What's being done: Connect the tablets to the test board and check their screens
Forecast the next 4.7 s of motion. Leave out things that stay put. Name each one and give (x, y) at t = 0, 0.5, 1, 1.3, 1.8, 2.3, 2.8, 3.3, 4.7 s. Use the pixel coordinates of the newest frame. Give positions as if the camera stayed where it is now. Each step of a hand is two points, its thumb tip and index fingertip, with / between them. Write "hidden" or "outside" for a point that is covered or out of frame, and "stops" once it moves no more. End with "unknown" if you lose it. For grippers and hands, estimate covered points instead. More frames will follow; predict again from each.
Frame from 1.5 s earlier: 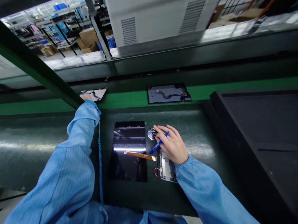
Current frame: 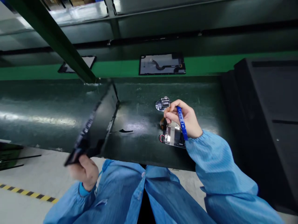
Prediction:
tablet screen panel with silver back: (95, 126) (129, 113) (130, 113) (130, 112) (130, 111) (130, 112) (130, 112) (130, 112) (133, 113)
blue marker pen: (182, 123) (173, 124) (154, 130) (147, 126) (149, 128) (158, 127) (154, 120) (155, 123) (135, 147)
orange ribbon cable: (165, 116) (153, 124) (153, 127) (152, 129) (148, 127) (144, 125) (140, 118) (141, 120) (156, 122)
left hand: (88, 151)/(88, 144) (121, 142)/(124, 143) (127, 106)/(126, 96) (126, 104)/(131, 100) (128, 106)/(131, 102) (125, 102)/(127, 113) (126, 108)/(125, 113) (134, 113)/(132, 116) (121, 101)/(120, 90)
right hand: (164, 115)/(172, 112) (164, 113)/(165, 111) (125, 123)/(135, 126) (127, 124)/(135, 128) (128, 123)/(136, 127) (143, 124)/(152, 123) (135, 115)/(148, 115) (137, 118)/(146, 119) (128, 143)/(125, 132)

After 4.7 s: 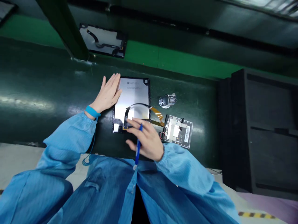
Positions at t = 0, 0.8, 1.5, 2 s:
tablet screen panel with silver back: (132, 105) (155, 81) hidden hidden
blue marker pen: (139, 145) (198, 148) (193, 136) (191, 135)
left hand: (123, 89)/(121, 75) (129, 92)/(135, 94) unknown
right hand: (130, 139)/(128, 127) (191, 120)/(206, 99) (189, 123)/(185, 120) (189, 122)/(185, 120)

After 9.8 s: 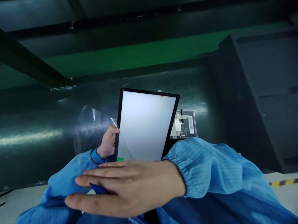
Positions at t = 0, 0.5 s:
blue marker pen: (112, 200) (100, 206)
clear protective film: (95, 134) (107, 151)
left hand: (123, 123)/(127, 127) (117, 130)/(118, 128)
right hand: (98, 204)/(72, 203) outside/(72, 220)

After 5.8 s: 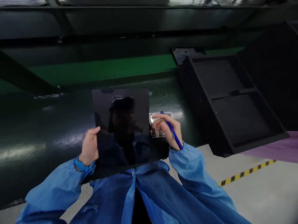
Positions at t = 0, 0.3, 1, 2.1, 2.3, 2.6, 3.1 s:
tablet screen panel with silver back: (122, 131) (118, 173) (112, 144) (108, 143) (110, 141) (110, 142) (98, 145)
blue marker pen: (172, 131) (162, 141) (157, 113) (148, 118) (147, 109) stops
orange ribbon cable: hidden (126, 118) (144, 116) (132, 125) stops
left hand: (102, 127)/(100, 131) (105, 148)/(113, 144) (94, 144)/(108, 135) (104, 134)/(108, 135) (90, 135)/(80, 131) (90, 134)/(87, 136) (76, 146)/(70, 146)
right hand: (156, 120)/(152, 118) (143, 140)/(140, 142) (139, 119)/(147, 108) (133, 118)/(136, 113) (139, 109)/(137, 95) (139, 110)/(138, 90) (140, 107)/(139, 89)

